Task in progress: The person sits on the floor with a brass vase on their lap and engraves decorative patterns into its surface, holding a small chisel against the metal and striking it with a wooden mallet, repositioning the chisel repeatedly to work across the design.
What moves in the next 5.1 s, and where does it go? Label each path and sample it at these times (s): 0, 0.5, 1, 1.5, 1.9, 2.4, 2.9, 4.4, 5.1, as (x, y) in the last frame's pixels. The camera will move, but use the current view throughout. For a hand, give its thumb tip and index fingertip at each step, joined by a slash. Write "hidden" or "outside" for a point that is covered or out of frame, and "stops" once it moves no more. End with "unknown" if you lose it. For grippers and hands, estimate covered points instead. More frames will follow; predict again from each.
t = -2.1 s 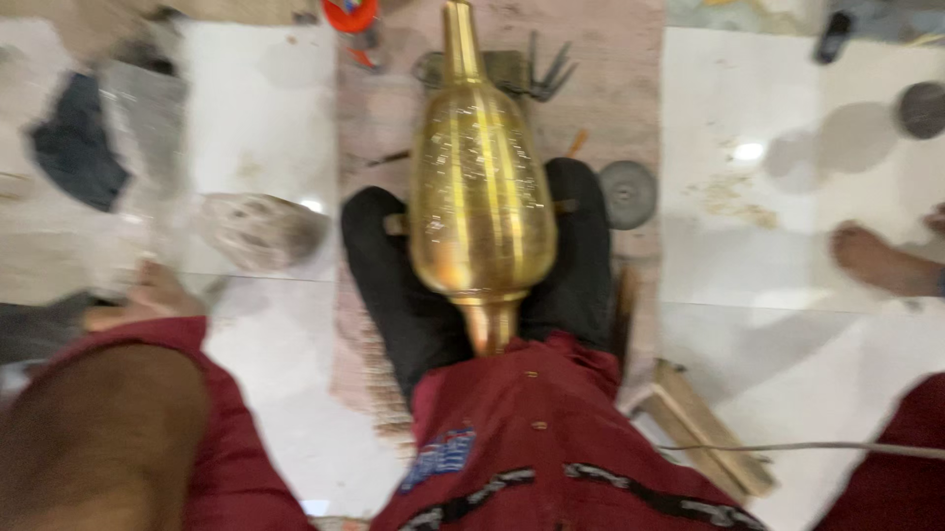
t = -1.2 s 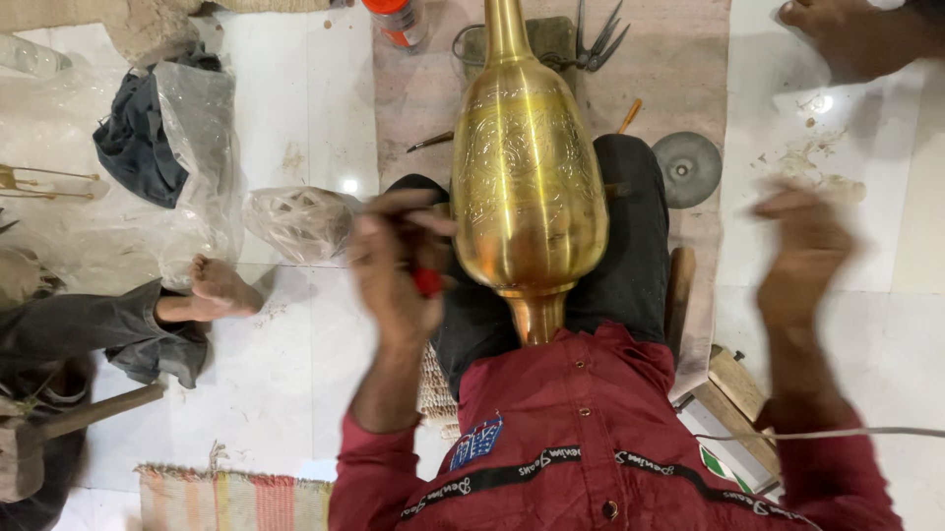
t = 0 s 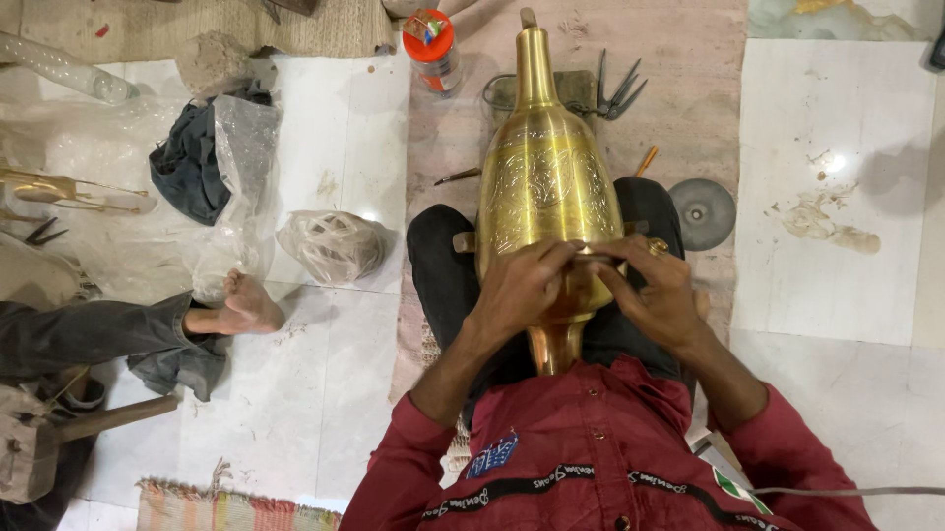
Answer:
small metal chisel: (591, 258) (562, 226) (562, 222) (562, 223) (504, 212) (558, 170) (555, 160) (567, 161) (597, 177)
wooden mallet stick: (700, 313) (700, 313) (700, 313) (700, 313) (700, 313) (695, 333) (744, 211) (678, 117) (709, 162)
left hand: (568, 269)/(577, 243) (567, 229)/(557, 217) (566, 230)/(556, 221) (567, 230)/(557, 223) (520, 210)/(526, 207) (568, 190)/(570, 160) (563, 182)/(555, 143) (571, 181)/(569, 141) (585, 195)/(609, 156)
right hand: (593, 266)/(595, 238) (562, 249)/(564, 210) (562, 249)/(563, 210) (563, 248)/(563, 209) (666, 256)/(685, 233) (672, 350)/(705, 343) (724, 274)/(745, 234) (697, 153)/(671, 98) (714, 231)/(719, 181)

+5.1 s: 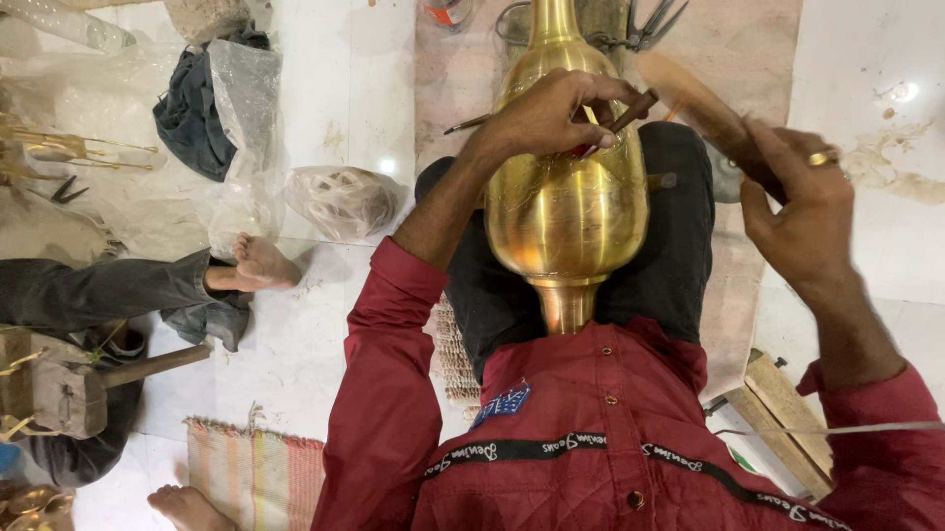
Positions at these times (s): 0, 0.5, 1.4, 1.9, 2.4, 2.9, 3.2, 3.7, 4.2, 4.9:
small metal chisel: (623, 119) (628, 128) (580, 106) (560, 116) (549, 138) (555, 145) (557, 147) (560, 162) (562, 159) (564, 144)
wooden mallet stick: (716, 125) (713, 129) (654, 72) (588, 67) (589, 105) (612, 97) (614, 117) (649, 118) (662, 126) (653, 115)
left hand: (609, 140)/(638, 95) (614, 149)/(649, 109) (586, 127)/(579, 83) (573, 134)/(553, 98) (566, 149)/(546, 128) (573, 154)/(554, 136) (573, 155)/(555, 142) (579, 157)/(561, 146) (580, 155)/(563, 141) (583, 153)/(565, 136)
right hand: (751, 179)/(762, 122) (745, 183)/(765, 125) (741, 70)/(704, 23) (703, 54)/(653, 21) (672, 97)/(606, 52) (672, 97)/(608, 63) (677, 113)/(617, 81) (676, 128)/(615, 96) (699, 128)/(636, 95) (706, 124)/(642, 79)

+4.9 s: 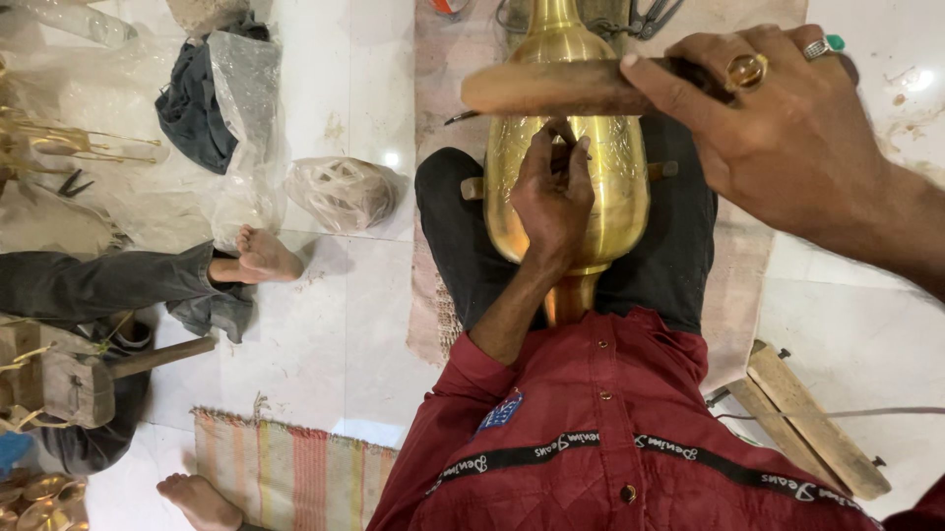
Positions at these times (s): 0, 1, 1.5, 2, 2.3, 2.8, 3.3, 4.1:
small metal chisel: (565, 134) (535, 96) (548, 106) (554, 109) (557, 110) (559, 106) (561, 110) (575, 107)
wooden mallet stick: (628, 86) (704, 86) (688, 51) (613, 16) (613, 43) (613, 30) (627, 45) (654, 46)
left hand: (585, 142)/(567, 125) (555, 112)/(524, 74) (568, 122)/(539, 89) (568, 126)/(540, 91) (572, 124)/(543, 90) (574, 123)/(548, 84) (575, 122)/(548, 88) (585, 124)/(566, 77)
right hand: (707, 111)/(641, 65) (764, 99)/(709, 60) (734, 64)/(693, 39) (710, 36)/(668, 15) (700, 35)/(634, 3) (707, 43)/(662, 17) (707, 59)/(648, 11) (732, 52)/(680, 17)

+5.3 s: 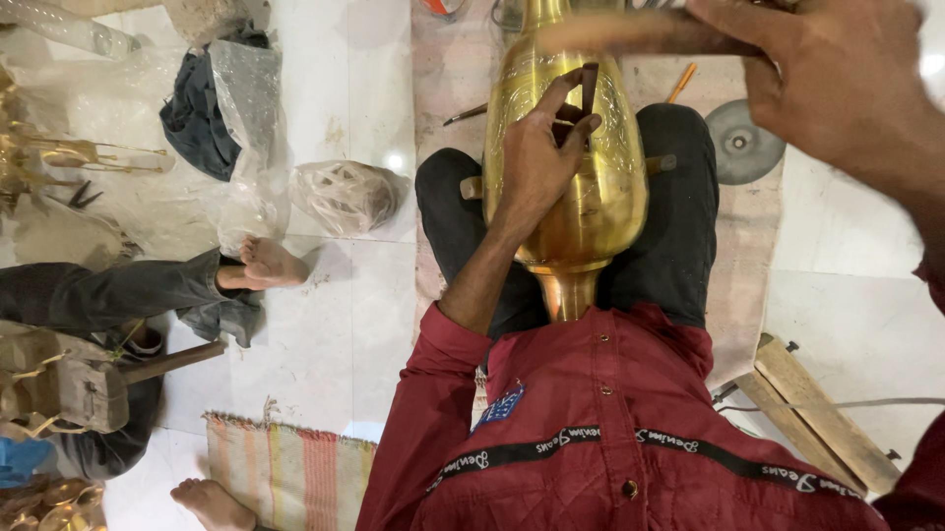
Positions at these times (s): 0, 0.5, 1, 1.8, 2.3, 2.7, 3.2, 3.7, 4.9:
small metal chisel: (588, 96) (598, 98) (563, 75) (564, 89) (589, 87) (615, 95) (621, 98) (581, 92) (551, 133)
wooden mallet stick: (672, 32) (710, 25) (726, 40) (690, 31) (688, 28) (734, 78) (748, 64) (740, 13) (620, 64)
left hand: (597, 122)/(585, 70) (604, 123)/(597, 71) (577, 103)/(561, 53) (577, 112)/(552, 61) (591, 109)/(585, 52) (603, 118)/(625, 58) (608, 122)/(640, 65) (585, 117)/(577, 60) (569, 137)/(550, 117)
right hand: (758, 53)/(716, 19) (762, 61)/(719, 21) (778, 83)/(749, 32) (745, 43)/(701, 21) (756, 68)/(730, 14) (774, 125)/(775, 61) (757, 120)/(768, 52) (754, 39)/(761, 21) (693, 79)/(620, 42)

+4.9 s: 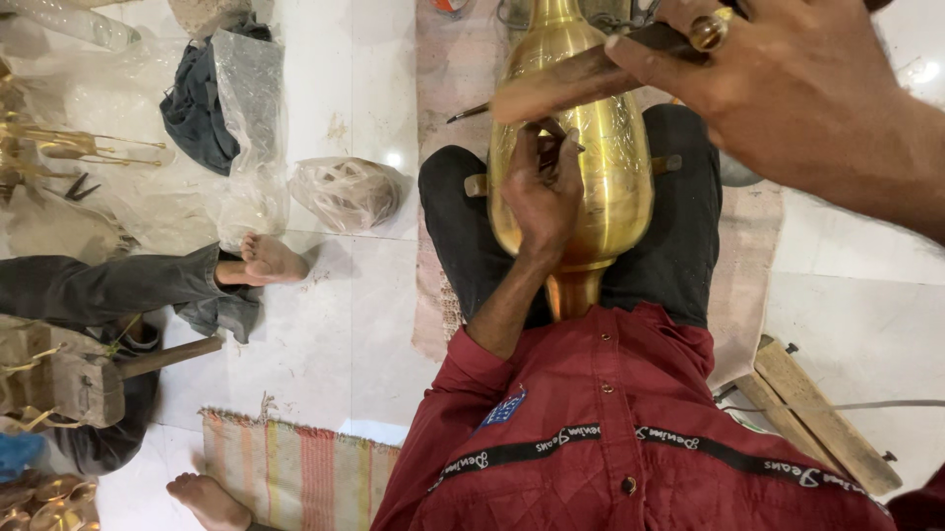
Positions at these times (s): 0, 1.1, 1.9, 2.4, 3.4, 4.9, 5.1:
small metal chisel: (555, 131) (564, 127) (569, 125) (577, 121) (579, 84) (600, 90) (592, 90)
wooden mallet stick: (628, 62) (622, 62) (631, 69) (678, 66) (689, 145) (718, 60) (747, 44)
left hand: (573, 135)/(555, 115) (579, 138)/(562, 115) (583, 137)/(567, 114) (593, 132)/(576, 105) (579, 119)/(583, 52) (590, 119)/(606, 66) (587, 119)/(594, 69)
right hand: (701, 79)/(629, 40) (700, 83)/(635, 43) (713, 98)/(650, 52) (730, 99)/(680, 49) (710, 193)/(717, 142) (753, 106)/(745, 44) (752, 82)/(748, 11)

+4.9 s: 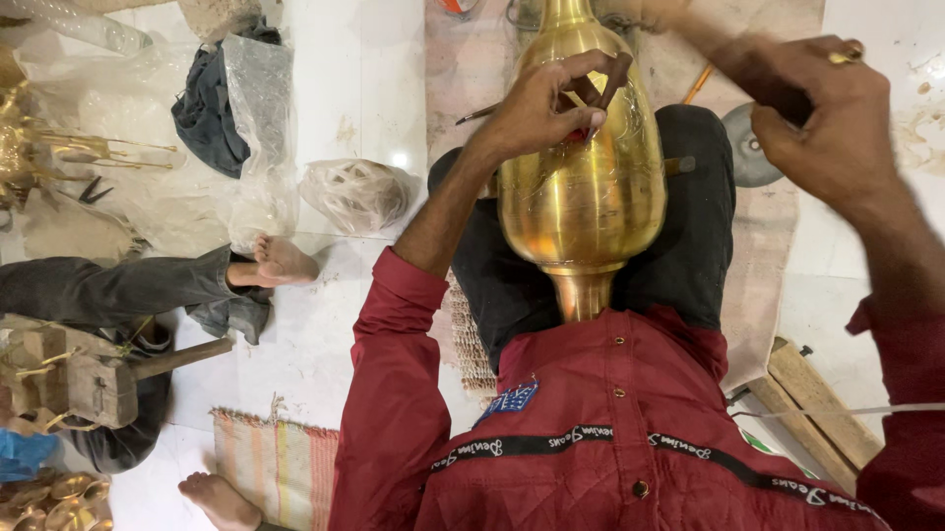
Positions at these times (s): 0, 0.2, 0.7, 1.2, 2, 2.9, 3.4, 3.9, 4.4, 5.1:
small metal chisel: (610, 90) (602, 90) (597, 92) (611, 96) (633, 116) (637, 155) (633, 157) (633, 157) (628, 149) (612, 93)
wooden mallet stick: (731, 59) (761, 42) (697, 56) (714, 73) (791, 113) (767, 192) (763, 198) (724, 182) (791, 181) (706, 176)
left hand: (599, 119)/(616, 65) (596, 119)/(603, 68) (594, 114)/(596, 72) (601, 121)/(617, 72) (610, 134)/(647, 93) (612, 162)/(645, 147) (608, 162)/(649, 148) (602, 159)/(644, 144) (595, 148)/(639, 131) (601, 121)/(625, 82)
right hand: (767, 105)/(759, 42) (766, 81)/(762, 9) (760, 83)/(733, 27) (773, 118)/(761, 51) (757, 188)/(796, 126) (744, 241)/(786, 209) (744, 244)/(779, 205) (747, 246)/(777, 205) (755, 240)/(813, 205) (739, 231)/(743, 176)

